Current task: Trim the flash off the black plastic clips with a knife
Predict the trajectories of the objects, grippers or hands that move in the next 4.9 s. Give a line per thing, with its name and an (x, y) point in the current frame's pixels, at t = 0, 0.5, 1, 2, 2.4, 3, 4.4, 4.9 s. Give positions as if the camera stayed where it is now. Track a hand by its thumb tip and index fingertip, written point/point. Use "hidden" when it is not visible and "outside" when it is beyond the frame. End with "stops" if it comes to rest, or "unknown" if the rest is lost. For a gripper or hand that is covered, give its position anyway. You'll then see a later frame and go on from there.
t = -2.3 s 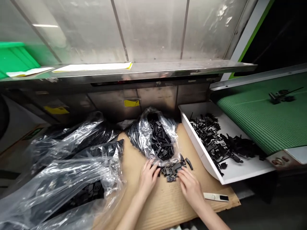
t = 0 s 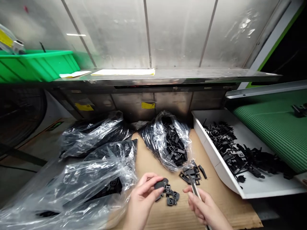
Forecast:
utility knife with white handle: (198, 197) (184, 188) (186, 195) (189, 212) (188, 201) (188, 203) (187, 218) (190, 202)
black plastic clip: (160, 185) (163, 193) (164, 198) (164, 207) (158, 197) (163, 197) (168, 207) (163, 188)
left hand: (162, 188)/(164, 181) (168, 198)/(172, 188) (168, 199)/(174, 197) (167, 208)/(175, 206) (162, 200)/(169, 198) (166, 202)/(173, 202) (170, 216)/(177, 199) (170, 192)/(168, 181)
right hand: (186, 190)/(181, 190) (177, 193)/(171, 187) unknown

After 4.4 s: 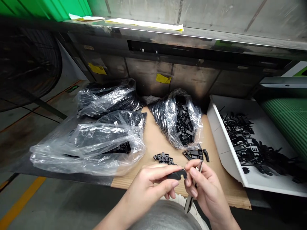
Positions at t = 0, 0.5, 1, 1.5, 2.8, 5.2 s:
utility knife with white handle: (193, 188) (197, 176) (193, 185) (199, 179) (186, 176) hidden
large clear plastic bag of black clips: (91, 146) (91, 146) (91, 146) (91, 146) (91, 146) (84, 144)
black plastic clip: (177, 175) (172, 158) (173, 169) (174, 174) (167, 163) hidden
left hand: (178, 183)/(187, 171) (180, 164)/(178, 153) (173, 157)/(176, 172) (173, 161)/(176, 180) (169, 153)/(171, 166) (73, 121)/(75, 120)
right hand: (189, 169)/(185, 169) (187, 176)/(183, 158) (186, 183)/(177, 181) (197, 172)/(189, 169) (170, 162)/(176, 168) unknown

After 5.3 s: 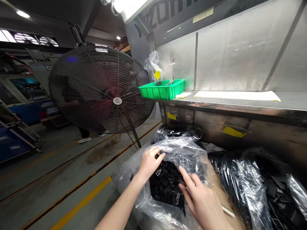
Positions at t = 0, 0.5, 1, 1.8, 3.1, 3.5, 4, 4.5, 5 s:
utility knife with white handle: (222, 208) (219, 186) (217, 175) (219, 181) outside outside outside outside outside
large clear plastic bag of black clips: (169, 184) (174, 179) (176, 185) (171, 192) (173, 188) stops
left hand: (164, 154)/(164, 153) (166, 148)/(167, 146) (169, 152)/(169, 150) (161, 149)/(161, 147) (247, 218)/outside outside outside outside (182, 190)/(180, 188)
right hand: (183, 186)/(177, 168) (188, 156)/(191, 155) (190, 159)/(193, 158) (190, 161)/(190, 155) outside outside outside outside outside

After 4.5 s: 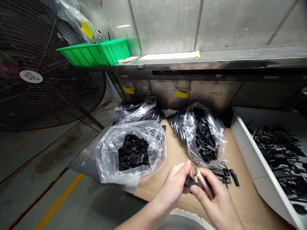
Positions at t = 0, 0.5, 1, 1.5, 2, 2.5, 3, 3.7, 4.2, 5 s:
utility knife with white handle: (204, 183) (211, 192) (210, 195) (220, 189) (219, 202) (225, 196) (210, 197) (213, 186) (215, 190) (213, 189)
black plastic clip: hidden hidden (192, 184) (190, 176) (194, 178) (192, 179) (188, 173) (191, 177) (189, 173) (186, 172)
left hand: (191, 159)/(192, 178) (137, 150)/(136, 150) (185, 178)/(190, 180) (197, 185)/(203, 179) (201, 185)/(202, 184) (197, 185)/(198, 183) (191, 176)/(193, 173) (195, 182)/(196, 179) (192, 178)/(196, 175) (191, 175)/(193, 172)
right hand: (194, 182)/(193, 175) (207, 189)/(203, 185) (200, 188)/(194, 182) (206, 187)/(203, 167) (210, 195)/(199, 186) (217, 190)/(207, 185) (195, 189)/(192, 203) (199, 166)/(200, 173) (203, 181)/(196, 182) (201, 185)/(195, 172)

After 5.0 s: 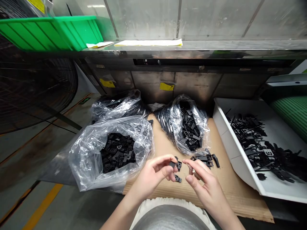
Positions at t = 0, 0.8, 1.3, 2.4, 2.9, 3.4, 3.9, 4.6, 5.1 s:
utility knife with white handle: (198, 177) (202, 181) (212, 176) (203, 184) (203, 185) (202, 184) (203, 185) (204, 183) (202, 186)
black plastic clip: (172, 165) (174, 168) (178, 175) (179, 170) (179, 170) (179, 169) (180, 173) (178, 169) (177, 176)
left hand: (176, 167)/(178, 164) (175, 171)/(181, 168) (178, 177)/(185, 174) (178, 171)/(186, 168) (178, 172)/(186, 170) (178, 171)/(185, 169) (179, 173)/(187, 172) (172, 169)/(185, 165) (173, 173)/(183, 170)
right hand: (186, 175)/(181, 163) (187, 176)/(178, 172) (195, 171)/(190, 161) (190, 176)/(184, 177) (191, 178)/(185, 178) (190, 177)/(184, 178) (185, 182)/(186, 198) (193, 177)/(183, 174) (183, 184)/(181, 196)

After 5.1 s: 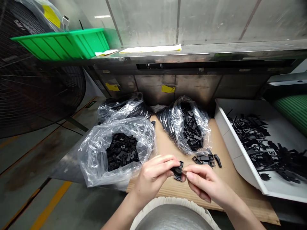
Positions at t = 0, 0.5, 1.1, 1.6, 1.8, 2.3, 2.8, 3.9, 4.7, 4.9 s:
utility knife with white handle: (201, 180) (199, 175) (190, 169) (187, 175) (187, 174) (193, 177) (188, 178) (192, 188) (186, 185) (184, 189)
black plastic clip: (177, 171) (176, 170) (163, 164) (165, 162) (166, 162) (168, 161) (163, 160) hidden hidden hidden
black plastic clip: hidden hidden hidden hidden hidden hidden hidden hidden (172, 168) (164, 163)
left hand: (173, 168)/(182, 165) (176, 172)/(182, 164) (166, 168)/(168, 160) (161, 164)/(169, 159) (162, 165)/(170, 159) (164, 161)/(173, 161) (161, 162)/(165, 156) (127, 150)/(126, 152) (171, 174)/(174, 167) (171, 167)/(174, 162)
right hand: (182, 178)/(180, 190) (183, 170)/(180, 169) (184, 169)/(176, 161) (177, 169)/(168, 165) (176, 167)/(168, 164) (183, 169)/(177, 172) (179, 177)/(173, 166) (183, 183)/(179, 181) (173, 173)/(173, 171) (176, 173)/(172, 173)

